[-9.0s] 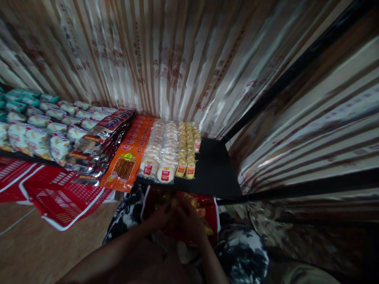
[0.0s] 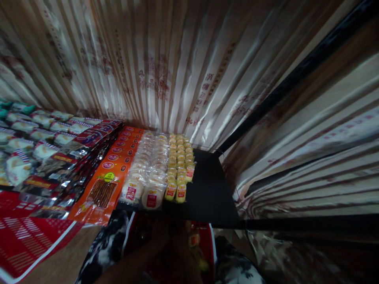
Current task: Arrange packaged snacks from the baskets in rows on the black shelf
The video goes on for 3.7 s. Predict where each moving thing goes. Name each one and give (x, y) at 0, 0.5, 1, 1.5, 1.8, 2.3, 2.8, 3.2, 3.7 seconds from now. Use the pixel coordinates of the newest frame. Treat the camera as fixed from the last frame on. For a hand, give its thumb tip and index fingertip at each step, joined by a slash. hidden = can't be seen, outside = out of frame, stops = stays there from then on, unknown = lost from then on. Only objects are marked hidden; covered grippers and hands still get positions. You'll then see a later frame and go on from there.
small yellow snack packet: hidden hidden (180, 239) (198, 228) (203, 203) (192, 181) stops
left hand: (166, 226)/(172, 219) (169, 226)/(175, 221) (176, 244)/(183, 235) (188, 230)/(191, 213) (199, 228)/(203, 214) (199, 204)/(197, 191) (198, 203)/(195, 190) (198, 205)/(194, 191) (193, 244)/(199, 230)
right hand: (172, 231)/(165, 228) (175, 233)/(168, 225) (184, 253)/(177, 237) (200, 237)/(198, 226) (204, 209)/(202, 204) (194, 186)/(193, 182) (194, 186)/(194, 179) (193, 188)/(195, 179) (195, 226)/(195, 216)

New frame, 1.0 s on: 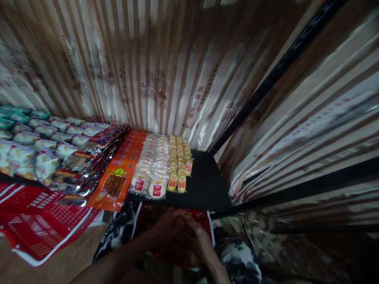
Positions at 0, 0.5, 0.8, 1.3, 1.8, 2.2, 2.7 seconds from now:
small yellow snack packet: (183, 222) (197, 209) (200, 190) (191, 174) stops
left hand: (179, 225)/(185, 218) (189, 211)/(191, 198) (198, 208)/(201, 199) (198, 191)/(195, 182) (197, 190)/(194, 181) (197, 192)/(193, 182) (193, 222)/(198, 212)
right hand: (187, 234)/(180, 222) (199, 214)/(197, 209) (201, 195)/(200, 193) (193, 178)/(192, 176) (193, 178)/(192, 173) (192, 180)/(194, 174) (195, 211)/(194, 204)

